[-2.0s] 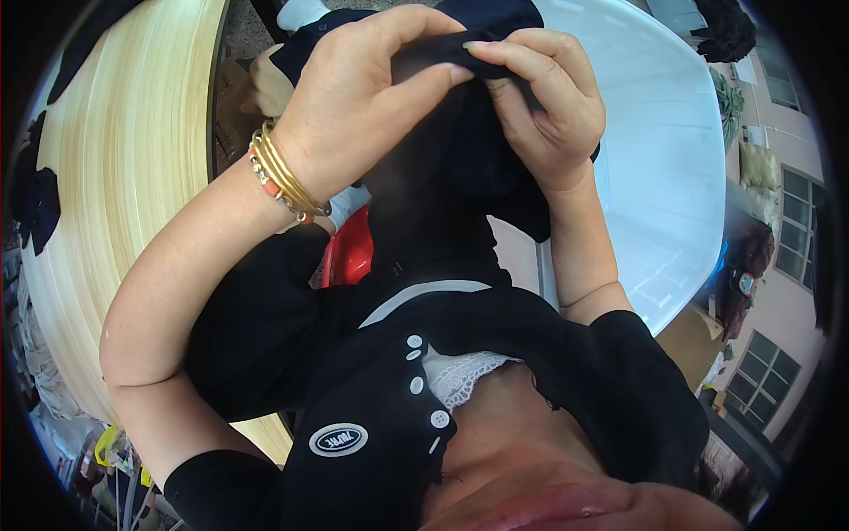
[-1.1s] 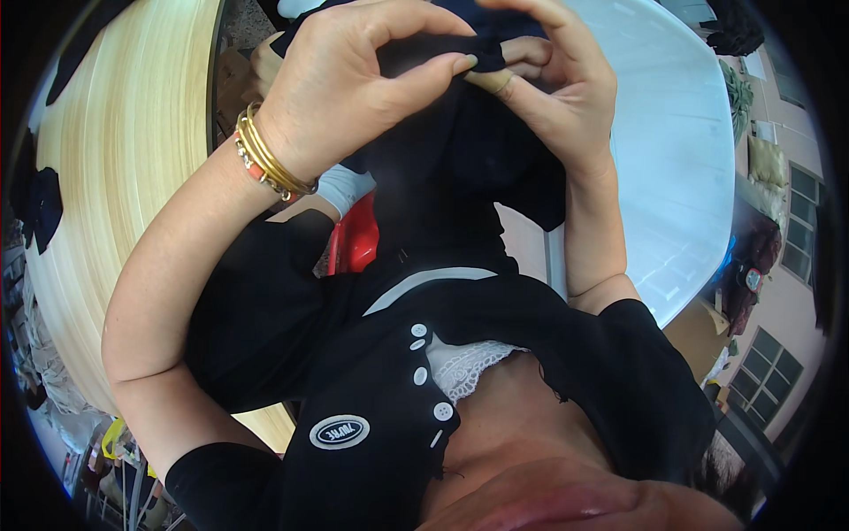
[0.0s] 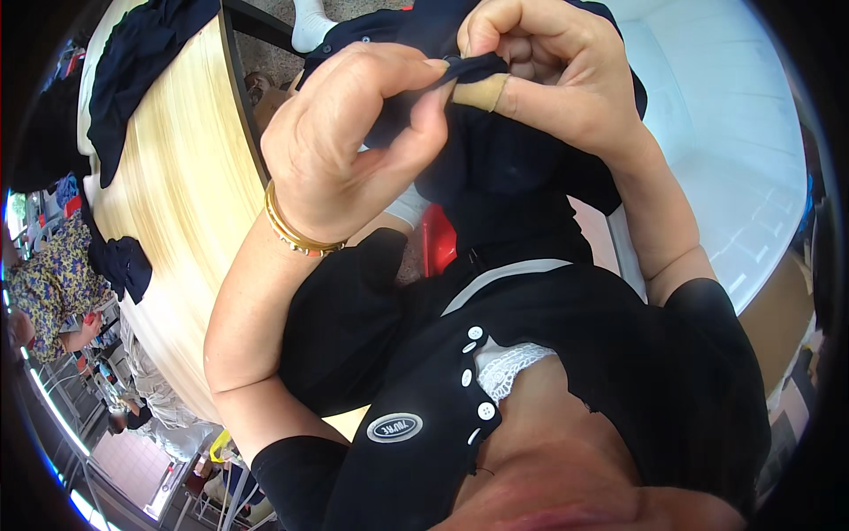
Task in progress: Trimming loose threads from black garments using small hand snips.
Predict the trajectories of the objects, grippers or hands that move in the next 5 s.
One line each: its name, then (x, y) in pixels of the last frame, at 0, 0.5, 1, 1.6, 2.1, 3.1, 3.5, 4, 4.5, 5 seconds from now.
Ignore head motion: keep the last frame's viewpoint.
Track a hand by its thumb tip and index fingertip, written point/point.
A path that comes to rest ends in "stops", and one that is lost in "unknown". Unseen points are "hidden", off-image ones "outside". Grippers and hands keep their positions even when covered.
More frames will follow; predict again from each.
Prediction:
dark navy garment: (511, 146) (508, 146) (496, 109) (462, 116) (441, 115) (462, 142) (472, 138) (462, 115) (463, 119) (460, 130)
left hand: (426, 89)/(432, 66) (419, 75)/(435, 61) (403, 52)/(399, 33) (384, 27)/(385, 12) (375, 24)/(376, 29) (407, 12)/(411, 21) outside/(429, 1) (421, 35)/(422, 45) (417, 43)/(424, 28) (439, 30)/(446, 23)
right hand: (465, 90)/(476, 57) (478, 70)/(460, 27) outside (466, 41)/(438, 29) (482, 58)/(449, 60) (487, 25)/(470, 3) (497, 28)/(466, 5) (490, 46)/(454, 47) (488, 43)/(455, 46) (527, 49)/(471, 32)

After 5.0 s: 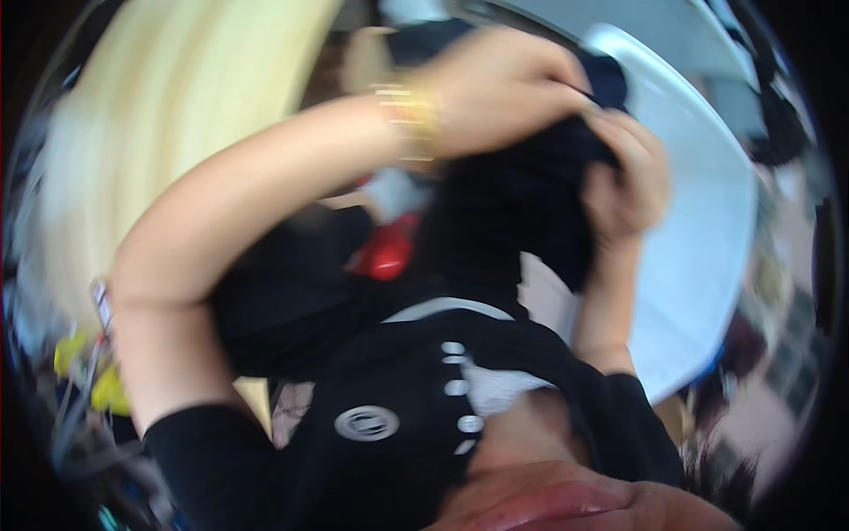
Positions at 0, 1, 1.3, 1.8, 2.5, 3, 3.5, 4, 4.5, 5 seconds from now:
dark navy garment: (531, 173) (540, 166) (545, 172) (549, 168) (564, 180) (536, 175) (533, 177) (537, 184) (538, 177) (542, 143)
left hand: (587, 105)/(583, 102) (607, 118)/(596, 113) (608, 143)/(597, 112) (608, 123)/(602, 106) (615, 120)/(615, 106) (611, 122)/(614, 112) (625, 137)/(627, 121) (631, 133)/(626, 117) (624, 120)/(626, 106) (618, 82)/(608, 65)
right hand: (609, 155)/(601, 124) (629, 139)/(622, 111) (624, 130)/(622, 110) (626, 130)/(622, 110) (623, 135)/(655, 101) (609, 122)/(644, 83) (605, 117)/(632, 84) (603, 106)/(618, 77) (594, 97)/(602, 71) (633, 112)/(634, 88)

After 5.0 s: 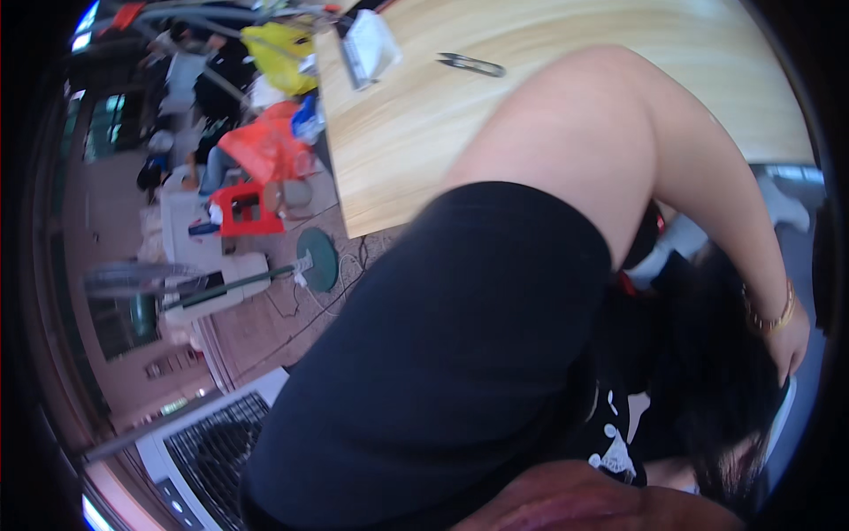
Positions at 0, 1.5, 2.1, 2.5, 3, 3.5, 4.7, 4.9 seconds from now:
dark navy garment: (716, 372) (721, 376) (740, 387) (738, 388) (736, 396) (731, 395) (724, 400) (724, 400)
left hand: (768, 410)/(774, 396) (798, 352)/(793, 345) (777, 384)/(776, 381) (772, 396)/(772, 395) (780, 397)/(769, 398) (770, 402)/(763, 401) (757, 407)/(765, 397) (763, 400)/(766, 396)
right hand: (753, 430)/(766, 423) (747, 378)/(753, 375) (760, 415)/(774, 409) (760, 410)/(773, 405) (751, 431)/(765, 427) (744, 423)/(759, 417) (753, 415)/(765, 413) (754, 414)/(765, 413)

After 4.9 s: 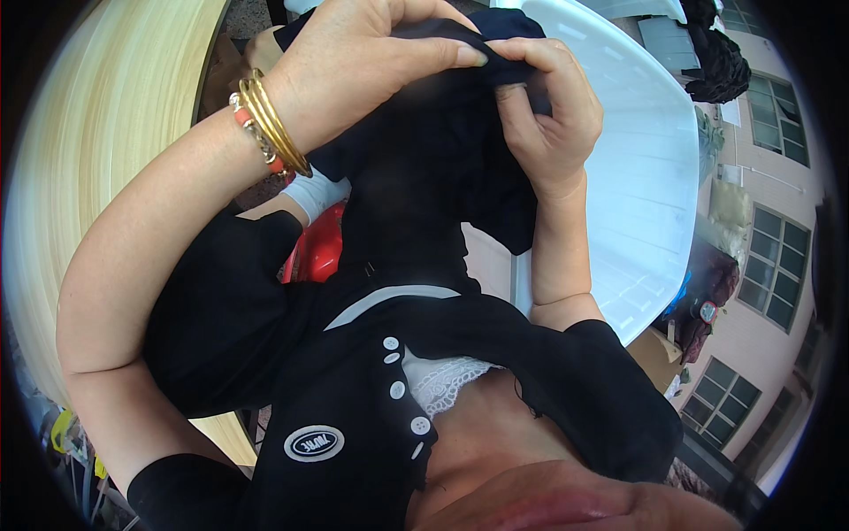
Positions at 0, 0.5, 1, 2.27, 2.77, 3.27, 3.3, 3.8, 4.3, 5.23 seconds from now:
dark navy garment: (451, 133) (452, 135) (457, 143) (469, 155) (447, 125) (517, 126) (529, 129) (429, 84) (339, 143) hidden
left hand: (467, 57)/(469, 46) (467, 54)/(469, 36) (448, 75)/(470, 46) (433, 53)/(470, 36) outside outside (348, 15)/outside (363, 11)/(382, 14) (199, 46)/(240, 25) (263, 61)/(270, 41)
right hand: (499, 65)/(496, 47) (492, 72)/(497, 51) (489, 91)/(488, 40) (486, 87)/(498, 62) (539, 59)/outside (685, 144)/(695, 113) (694, 154)/(704, 124) (514, 48)/outside (378, 183)/(361, 151) unknown

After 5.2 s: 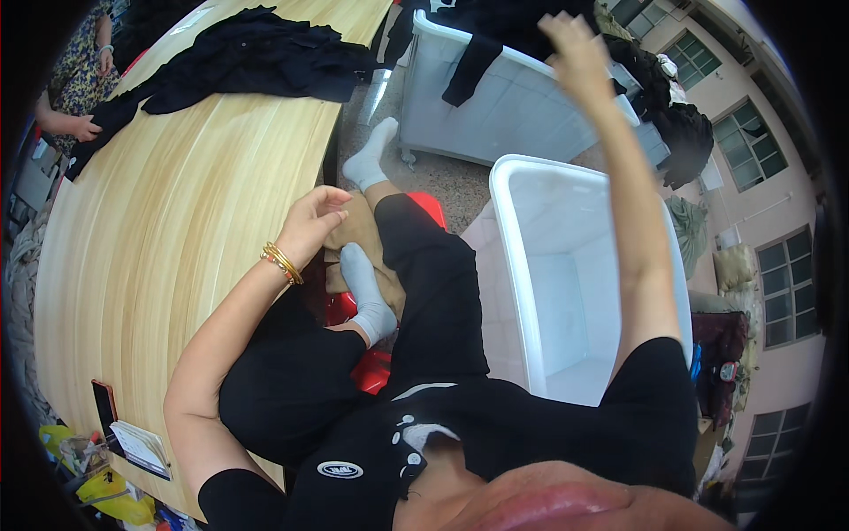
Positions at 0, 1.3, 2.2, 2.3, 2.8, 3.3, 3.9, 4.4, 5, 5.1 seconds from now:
dark navy buttoned garment: (259, 73) (292, 69) (231, 191) (231, 191) (225, 178) (220, 198) (240, 264) (245, 256) (242, 232) (242, 234)
pile of dark garments: (239, 50) (291, 39) (297, 136) stops
small metal thread snips: (185, 396) (185, 396) (185, 396) (185, 396) (185, 396) (185, 396) (177, 404) (168, 418) stops
left hand: (342, 215)/(347, 200) (313, 108)/(307, 95) (195, 204)/(189, 204) (210, 168)/(202, 179) (224, 125)/(211, 142) (74, 168)/(86, 142) (217, 377)/(188, 359) (206, 277)/(192, 258) (225, 241)/(221, 240) (224, 241)/(221, 240)
right hand: (557, 54)/(545, 20) (439, 221)/(435, 207) (446, 223)/(441, 210) (447, 224)/(442, 210) (445, 224)/(441, 212) (447, 223)/(441, 211) (433, 213)/(422, 204) (284, 218)/(266, 221) (245, 240)/(224, 250) (247, 240)/(227, 250)

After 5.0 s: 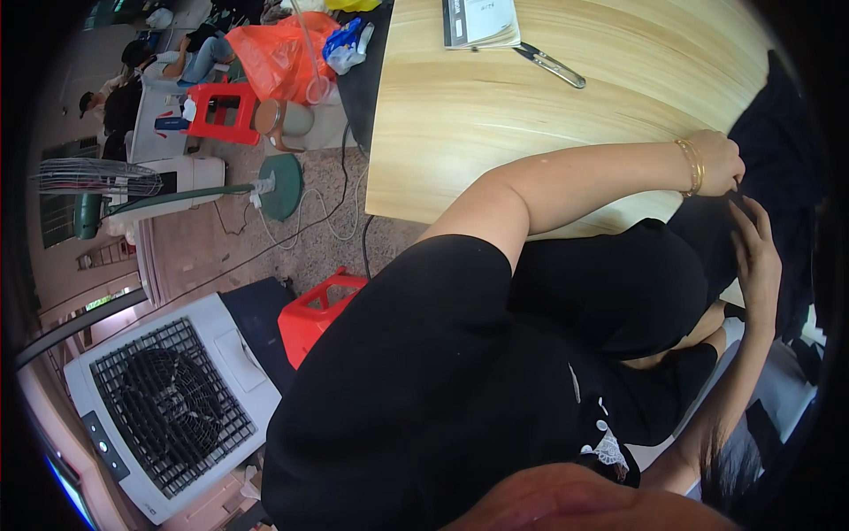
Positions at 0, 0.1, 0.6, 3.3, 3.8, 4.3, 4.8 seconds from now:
dark navy buttoned garment: (736, 212) (733, 209) (738, 222) hidden hidden (764, 269) (715, 249)
right hand: (742, 234)/(737, 204) (740, 232)/(734, 203) (765, 224)/(758, 201) unknown

